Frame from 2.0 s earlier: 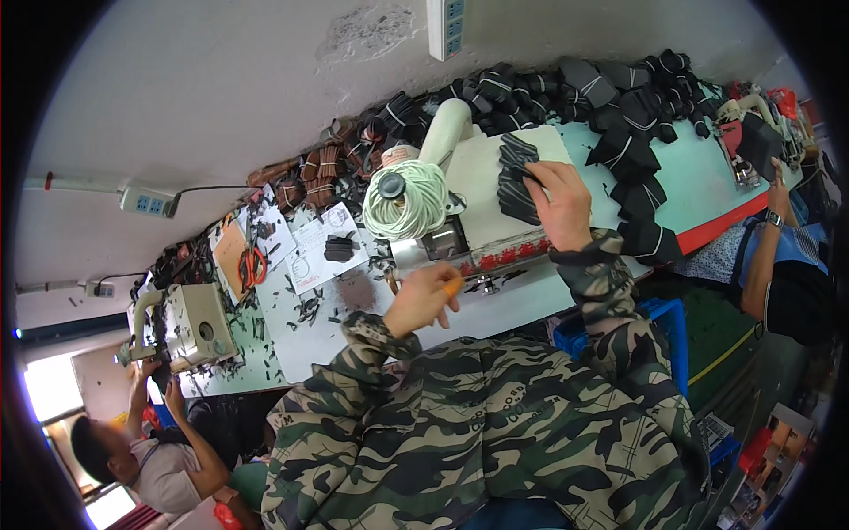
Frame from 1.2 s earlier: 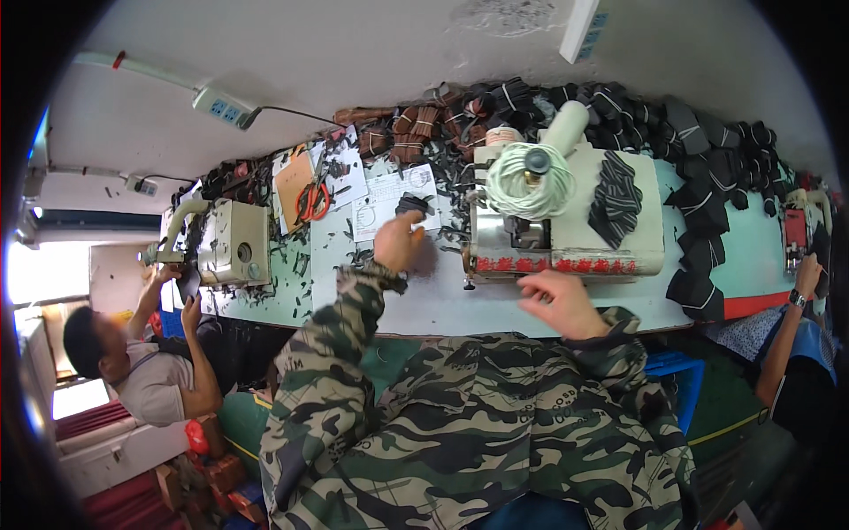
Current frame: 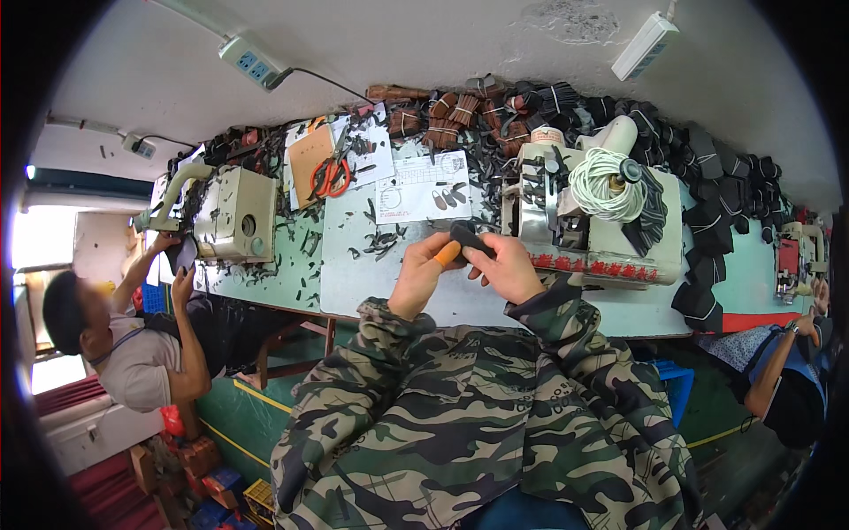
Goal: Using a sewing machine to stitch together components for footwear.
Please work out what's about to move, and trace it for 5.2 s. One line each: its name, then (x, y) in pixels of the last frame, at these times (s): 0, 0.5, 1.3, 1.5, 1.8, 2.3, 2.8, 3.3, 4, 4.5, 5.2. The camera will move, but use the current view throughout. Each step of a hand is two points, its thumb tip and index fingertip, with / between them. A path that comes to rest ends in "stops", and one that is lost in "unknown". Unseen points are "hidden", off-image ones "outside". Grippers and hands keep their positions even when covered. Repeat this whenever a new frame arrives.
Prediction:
small stack of black leather pieces: (468, 240) (447, 239) (431, 262) (422, 261) (417, 266) (428, 264) (447, 263) (556, 256) (560, 244) (557, 243) (566, 240)
left hand: (449, 244)/(462, 239) (455, 253)/(448, 244) (437, 261)/(436, 259) (433, 263)/(429, 262) (429, 269)/(426, 265) (428, 280)/(432, 263) (464, 257)/(468, 253) (522, 243)/(536, 250) (524, 229)/(525, 242) (520, 230)/(524, 241) (529, 232)/(529, 241)
right hand: (465, 248)/(468, 258) (455, 258)/(466, 253) (450, 271)/(453, 272) (443, 275)/(447, 270) (438, 274)/(444, 268) (446, 280)/(447, 266) (465, 284)/(472, 267) (544, 256)/(541, 255) (563, 249)/(565, 239) (567, 255)/(567, 244) (563, 249)/(565, 234)

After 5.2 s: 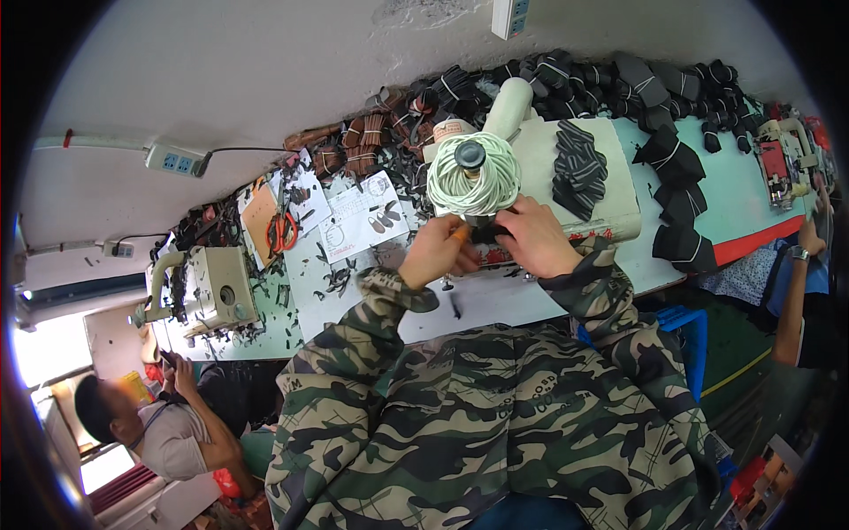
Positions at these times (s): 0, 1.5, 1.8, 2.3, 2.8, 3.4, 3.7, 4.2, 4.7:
small stack of black leather pieces: (483, 233) (458, 253) (464, 241) (464, 241) (474, 243) (477, 248) (478, 241) (473, 235) (483, 230)
left hand: (461, 231)/(466, 239) (441, 244)/(449, 248) (443, 229)/(452, 240) (445, 229)/(451, 238) (459, 230)/(462, 239) (457, 237)/(461, 245) (443, 236)/(450, 239) stops
right hand: (501, 237)/(499, 222) (483, 246)/(485, 247) (495, 233)/(497, 221) (504, 241)/(503, 233) (506, 242)/(503, 233) (503, 244)/(499, 232) (510, 241)/(508, 227) (500, 243)/(493, 232) (497, 242)/(492, 227)

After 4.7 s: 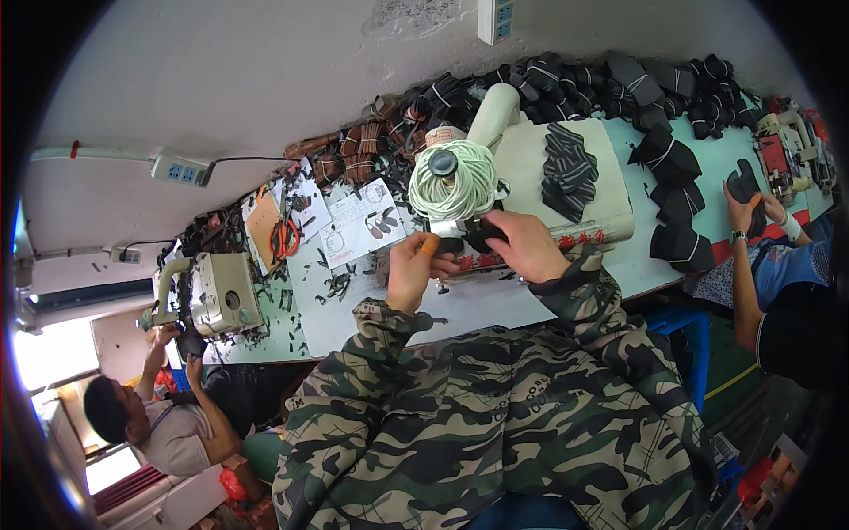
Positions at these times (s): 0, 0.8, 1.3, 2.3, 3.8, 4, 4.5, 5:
pile of black leather pieces: (568, 172) (568, 172) (543, 168) (617, 211) (538, 294) (521, 346) (459, 342) (404, 330)
small stack of black leather pieces: (478, 235) (579, 175) hidden hidden hidden hidden hidden hidden
left hand: (433, 239)/(439, 242) (504, 261)/(499, 246) (479, 260)/(472, 254) (538, 193)/(533, 185) (539, 268)/(527, 230) (523, 324)/(524, 304) (441, 311)/(460, 292) (409, 317)/(403, 300)
right hand: (491, 246)/(486, 231) (568, 183)/(566, 171) (545, 202)/(552, 164) (597, 205)/(594, 201) (532, 289)/(516, 279) (520, 354)/(503, 337) (452, 355)/(444, 326) (418, 345)/(424, 308)

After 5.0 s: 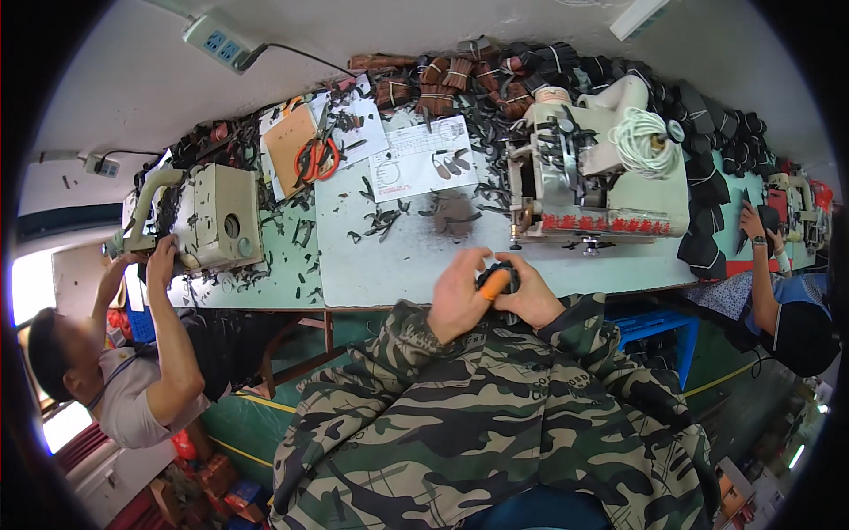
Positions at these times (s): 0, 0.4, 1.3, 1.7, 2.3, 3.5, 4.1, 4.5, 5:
pile of black leather pieces: (500, 281) (496, 281) (538, 264) (596, 347) (590, 360) (636, 286) (637, 382) (597, 381) hidden
white tying string: hidden hidden hidden (574, 321) hidden (647, 285) (635, 406) hidden hidden
left hand: (494, 268)/(483, 250) (488, 254)/(482, 252) (523, 246)/(529, 240) (557, 303)/(561, 302) (601, 344)/(594, 343) (428, 74)/(418, 75) (670, 364)/(677, 365) (608, 391)/(609, 389) (640, 264)/(652, 267)
right hand: (487, 303)/(489, 264) (474, 309)/(475, 289) (522, 279)/(521, 264) (577, 332)/(573, 327) (583, 360)/(582, 354) (620, 286)/(631, 278) (634, 368)/(639, 367) (589, 381)/(593, 376) (621, 357)/(631, 354)

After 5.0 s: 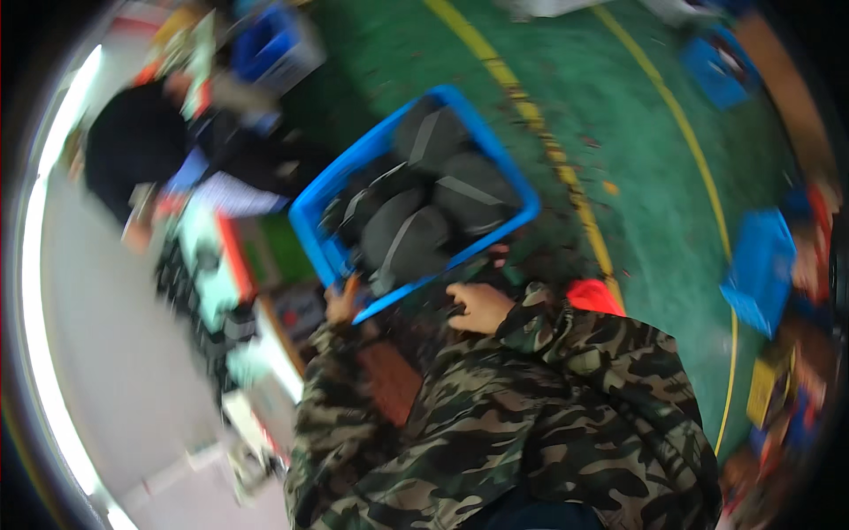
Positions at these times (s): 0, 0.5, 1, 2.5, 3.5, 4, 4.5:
left hand: (354, 295)/(345, 279) (489, 174)/(490, 177) (723, 243)/(714, 246) (768, 348)/(768, 338) (767, 464)/(764, 471) (733, 493)/(730, 497) (671, 521)/(672, 520)
right hand: (450, 328)/(445, 286) (615, 236)/(615, 231) (715, 352)/(712, 352) (733, 430)/(729, 426) (766, 470)/(762, 467) (732, 498)/(728, 494) (694, 512)/(690, 510)

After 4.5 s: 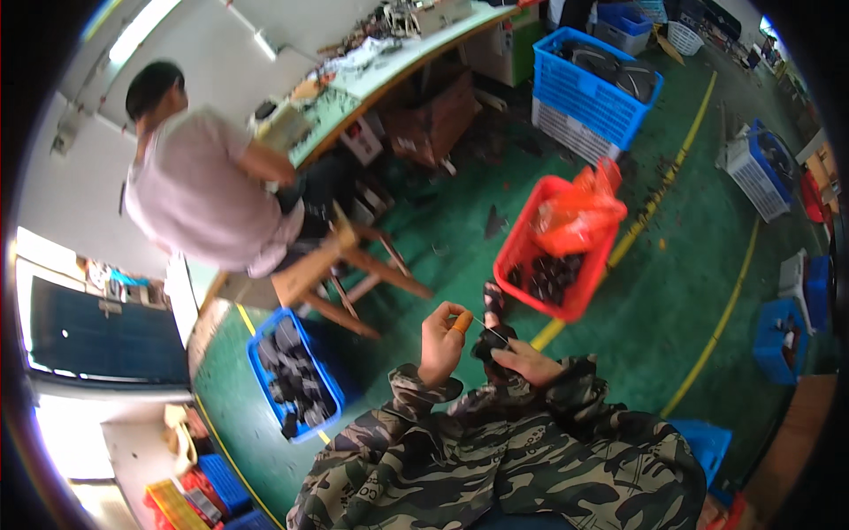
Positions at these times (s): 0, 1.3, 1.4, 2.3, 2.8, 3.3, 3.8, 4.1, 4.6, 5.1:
thick bundle of black leather pieces: (494, 342) (383, 20) outside outside outside (389, 38) (395, 62) stops
thin stack of black leather pieces: hidden hidden hidden hidden hidden hidden (408, 87) (402, 60) (429, 20) (442, 14)
left hand: (466, 312)/(467, 317) (401, 83)/(391, 75) (399, 83)/(386, 77) (394, 65)/(400, 74) (385, 61)/(381, 63) (408, 90)/(396, 86) (409, 89)/(400, 86) (406, 62)/(403, 67) (432, 22)/(429, 24) (446, 14)/(443, 17)
right hand: (494, 353)/(483, 357) (409, 84)/(392, 71) (414, 74)/(400, 61) (466, 64)/(472, 66) (469, 58)/(473, 60) (413, 86)/(406, 77) (414, 88)/(412, 83) (408, 59)/(404, 56) (438, 19)/(434, 18) (451, 12)/(447, 12)

